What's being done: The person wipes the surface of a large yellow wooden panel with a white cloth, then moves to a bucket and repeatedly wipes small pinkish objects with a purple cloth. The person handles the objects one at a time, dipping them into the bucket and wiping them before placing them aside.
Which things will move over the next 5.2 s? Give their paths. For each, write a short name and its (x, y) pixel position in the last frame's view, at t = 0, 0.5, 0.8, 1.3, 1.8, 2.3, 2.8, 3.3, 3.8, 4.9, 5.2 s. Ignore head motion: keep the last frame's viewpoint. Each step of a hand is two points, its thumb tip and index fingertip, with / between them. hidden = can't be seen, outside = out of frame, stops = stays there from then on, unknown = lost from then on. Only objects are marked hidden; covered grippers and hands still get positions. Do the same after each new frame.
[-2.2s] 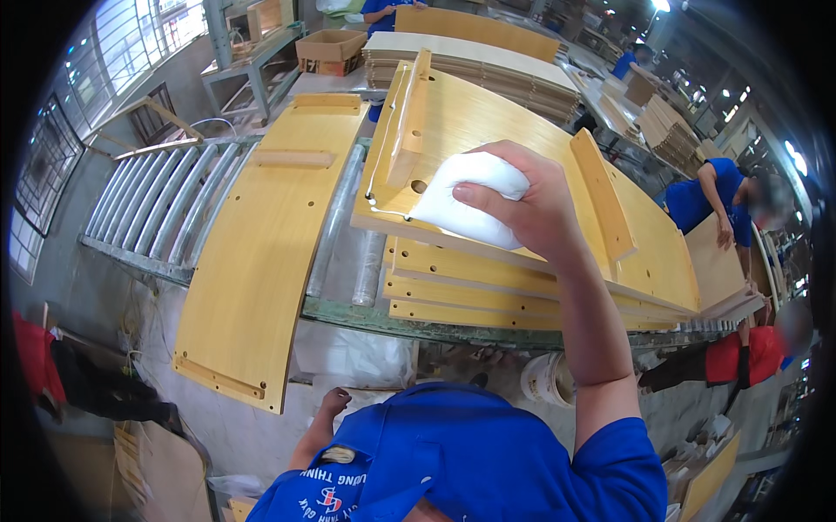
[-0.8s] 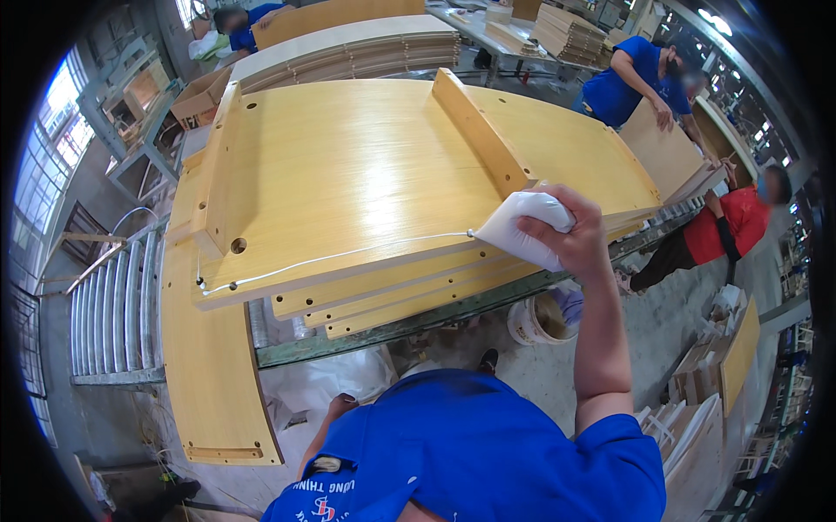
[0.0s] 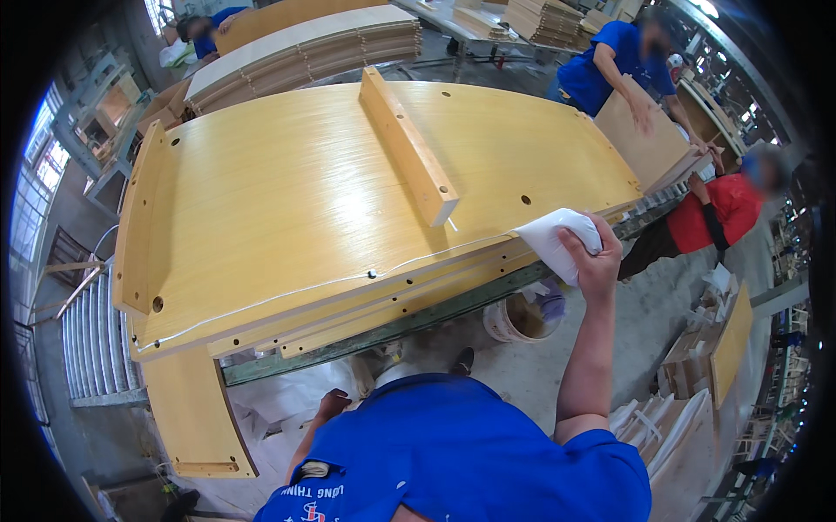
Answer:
white glue piping bag: (559, 241) (578, 234) (579, 235) (583, 235) (616, 222) (625, 220) (629, 217) (645, 212) (649, 208) (560, 311) (513, 338)
right hand: (562, 231)/(571, 216) (583, 226)/(590, 213) (583, 229)/(592, 217) (586, 228)/(593, 218) (621, 216)/(625, 212) (630, 214)/(634, 212) (634, 212)/(637, 211) (650, 206)/(652, 208) (654, 200)/(656, 204) (574, 300)/(561, 291) (527, 325)/(510, 321)

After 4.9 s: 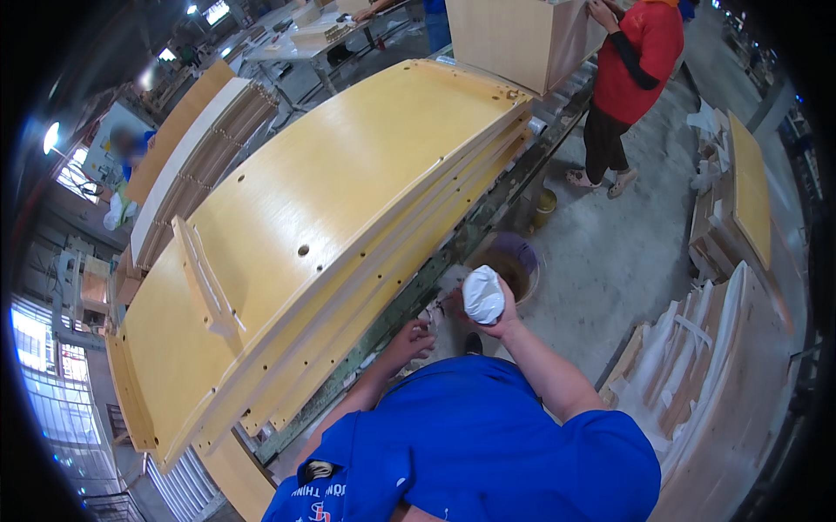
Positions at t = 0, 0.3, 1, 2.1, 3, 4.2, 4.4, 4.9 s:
white glue piping bag: (482, 295) (437, 349) (452, 333) (436, 312) (420, 338) (398, 338) (395, 338) (390, 335)
left hand: (432, 338)/(428, 323) (451, 358)/(441, 335) (421, 310)/(445, 303) (421, 297)/(443, 286) (405, 326)/(427, 312) (387, 325)/(410, 317) (381, 323)/(406, 316) (380, 319)/(405, 314)
right hand: (496, 273)/(471, 274) (445, 330)/(427, 332) (465, 340)/(448, 327) (538, 203)/(529, 188) (522, 137)/(514, 110) (493, 159)/(485, 136) (486, 165)/(479, 142) (470, 180)/(464, 154)

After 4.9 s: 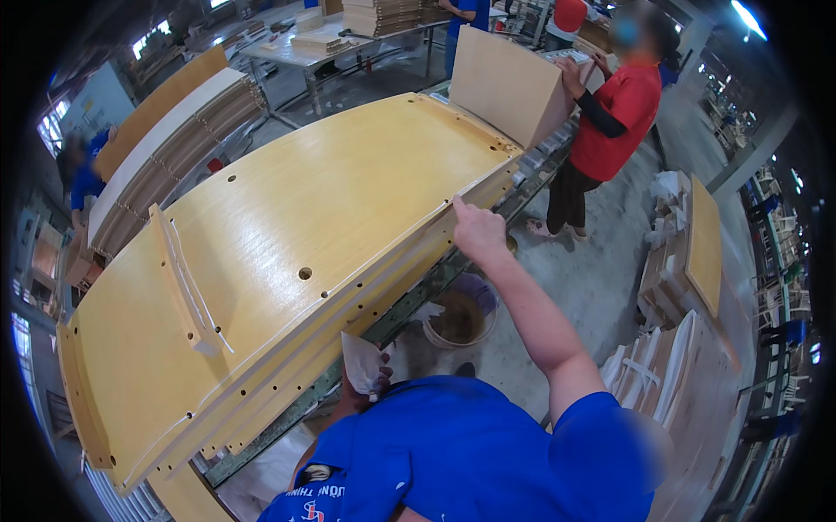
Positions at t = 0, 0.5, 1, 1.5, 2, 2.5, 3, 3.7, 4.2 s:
white glue piping bag: (362, 364) (360, 361) (367, 361) (388, 355) (442, 336) (458, 369) (513, 367) (546, 291) (541, 308)
left hand: (352, 348)/(378, 344) (350, 345)/(376, 342) (361, 346)/(387, 347) (373, 341)/(401, 336) (435, 320)/(461, 315) (449, 358)/(472, 350) (498, 361)/(511, 354) (499, 360)/(497, 366) (470, 364)/(463, 370)
right hand: (463, 222)/(460, 197) (460, 224)/(454, 198) (466, 226)/(452, 201) (486, 238)/(475, 228) (506, 278)/(511, 287) (541, 291)/(545, 300) (526, 369)/(501, 354) (554, 295)/(540, 289) (541, 311)/(537, 305)

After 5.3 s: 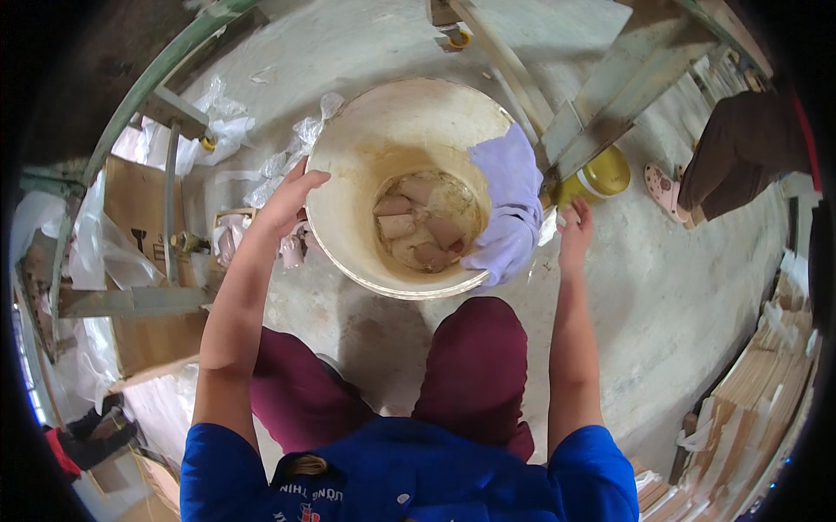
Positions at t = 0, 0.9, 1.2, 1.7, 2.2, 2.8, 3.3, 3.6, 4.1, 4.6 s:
purple cloth: (509, 206) (483, 261) (523, 277) (708, 308) (355, 205) (347, 227) (341, 234) (350, 221) (395, 217) (374, 225)
small pink filler bag: hidden hidden hidden hidden (354, 164) (428, 173) (432, 160) (407, 178) (442, 170) (406, 204)
left hand: (326, 180)/(323, 159) (416, 228)/(428, 227) (432, 260)/(443, 252) (444, 238)/(459, 225) (366, 147)/(382, 131) (392, 200)/(420, 195) (360, 202)/(379, 141) (376, 184)/(362, 156) (384, 168)/(347, 108) (378, 181)/(359, 139)
right hand: (564, 205)/(573, 197) (509, 263)/(496, 256) (546, 316)/(535, 279) (610, 216)/(622, 180) (390, 148)/(386, 133) (435, 135)/(418, 139) (481, 105)/(442, 99) (370, 162)/(383, 135) (458, 127)/(456, 117) (446, 125)/(421, 114)

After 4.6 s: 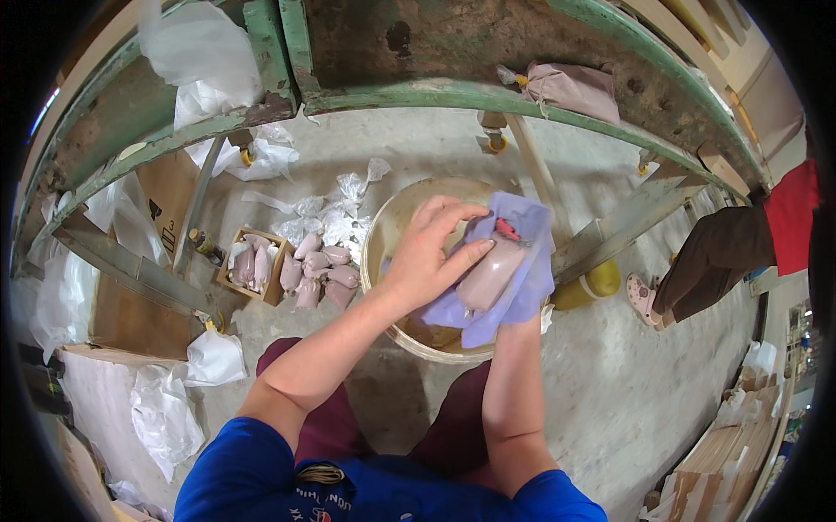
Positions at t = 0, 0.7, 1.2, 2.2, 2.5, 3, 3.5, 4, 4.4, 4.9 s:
purple cloth: (509, 277) (528, 282) (522, 267) (507, 257) (503, 263) (491, 257) (493, 262) (502, 260) stops
small pink filler bag: (491, 273) (512, 281) (486, 248) (460, 217) (454, 250) (444, 243) (446, 226) (450, 216) (467, 249) (463, 252)
left hand: (487, 250)/(481, 216) (461, 145)/(442, 93) (468, 237)/(475, 237) (448, 220)/(462, 210) (462, 253)/(465, 226) (461, 272)/(453, 217) (465, 255)/(443, 200) (464, 244)/(440, 194) (473, 276)/(465, 223) (477, 275)/(468, 223)
right hand: (528, 224)/(507, 210) (549, 224)/(528, 221) (536, 220)/(518, 207) (484, 225)/(496, 236) (478, 238)/(480, 231) (453, 249)/(461, 233) (463, 233)/(471, 206) (472, 214)/(474, 206) (491, 223)/(492, 217) (473, 238)/(475, 224)

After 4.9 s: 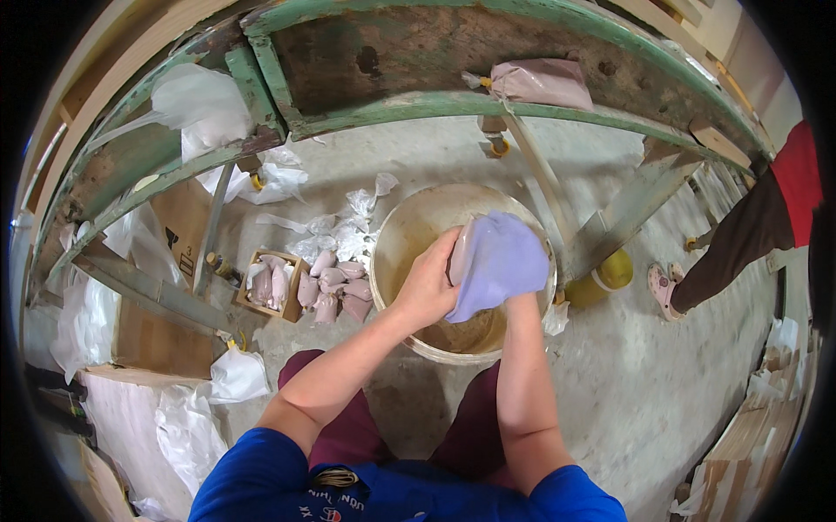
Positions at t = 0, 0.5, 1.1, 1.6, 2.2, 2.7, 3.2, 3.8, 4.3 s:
small pink filler bag: (461, 254) (455, 254) (470, 260) (471, 261) (461, 240) (446, 224) (448, 223) (457, 227) (450, 230)
left hand: (477, 275)/(463, 226) (463, 278)/(462, 230) (474, 290)/(478, 240) (476, 290)/(478, 245) (466, 266)/(452, 222) (459, 249)/(435, 203) (460, 255)/(441, 208) stops
right hand: (472, 240)/(472, 226) (471, 276)/(472, 237) (499, 227)/(496, 220) (509, 224)/(508, 216) (514, 213)/(511, 222) (476, 225)/(472, 216) (477, 228)/(471, 220) (476, 231)/(485, 219) (481, 230)/(477, 218)

